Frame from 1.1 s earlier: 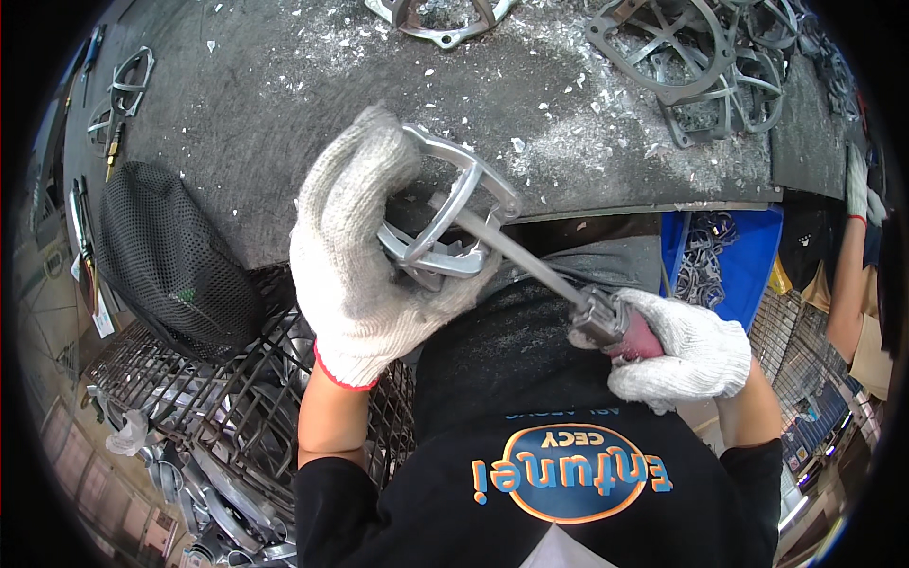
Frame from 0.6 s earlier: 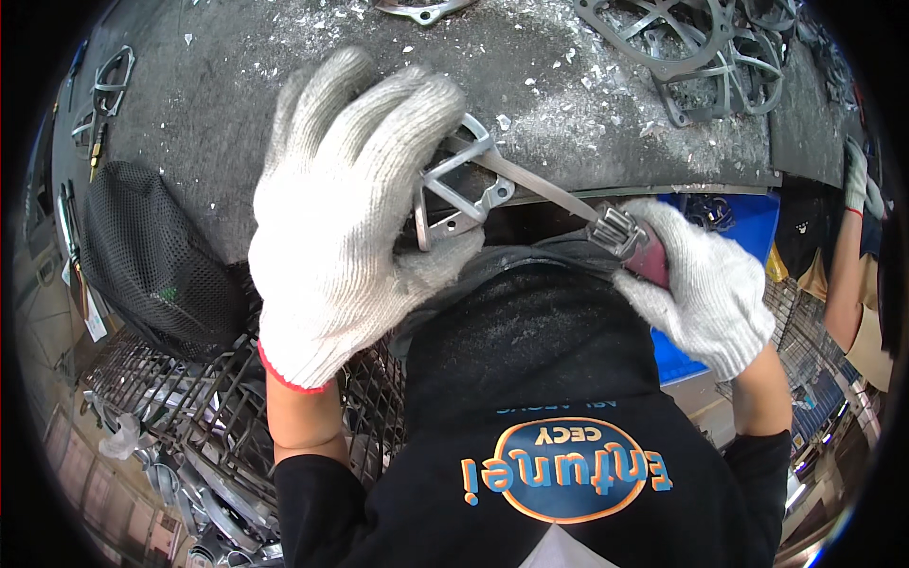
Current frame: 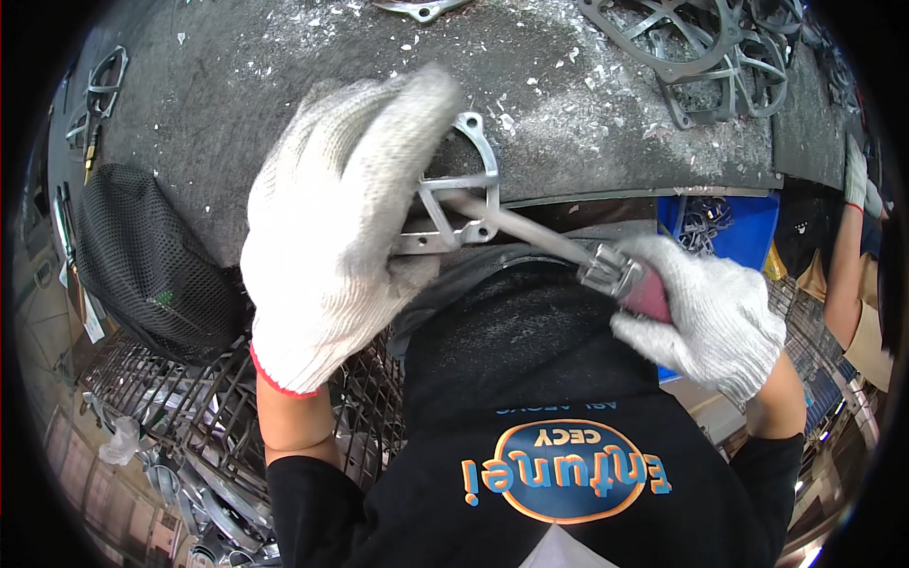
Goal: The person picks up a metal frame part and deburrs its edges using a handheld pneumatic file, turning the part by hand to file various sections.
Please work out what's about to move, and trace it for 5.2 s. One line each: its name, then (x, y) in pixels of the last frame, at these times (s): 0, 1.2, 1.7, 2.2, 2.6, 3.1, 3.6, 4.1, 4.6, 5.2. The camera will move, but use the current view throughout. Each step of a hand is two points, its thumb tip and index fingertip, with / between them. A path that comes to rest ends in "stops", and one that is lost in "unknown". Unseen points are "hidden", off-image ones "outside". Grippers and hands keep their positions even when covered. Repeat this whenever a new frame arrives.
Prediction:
silver domed metal frame: (449, 186) (522, 203) (394, 165) (378, 126) (398, 165) (383, 156) (443, 168) (453, 165) (465, 172) (453, 207)
red-handled pneumatic file: (608, 271) (640, 227) (636, 301) (646, 273) (564, 283) (557, 232) (587, 257) (615, 218) (612, 246) (613, 280)
left hand: (406, 224)/(444, 95) (439, 164)/(575, 84) (356, 230)/(355, 74) (400, 177)/(307, 71) (375, 182)/(361, 111) (389, 193)/(343, 84) (416, 183)/(482, 57) (453, 172)/(504, 84) (422, 264)/(471, 97) (457, 314)/(451, 93)
right hand: (620, 325)/(635, 253) (678, 283)/(684, 199) (633, 351)/(644, 273) (644, 335)/(652, 243) (587, 366)/(582, 255) (569, 306)/(586, 234) (588, 317)/(607, 254) (622, 271)/(647, 219) (616, 294)/(641, 231) (615, 349)/(632, 275)

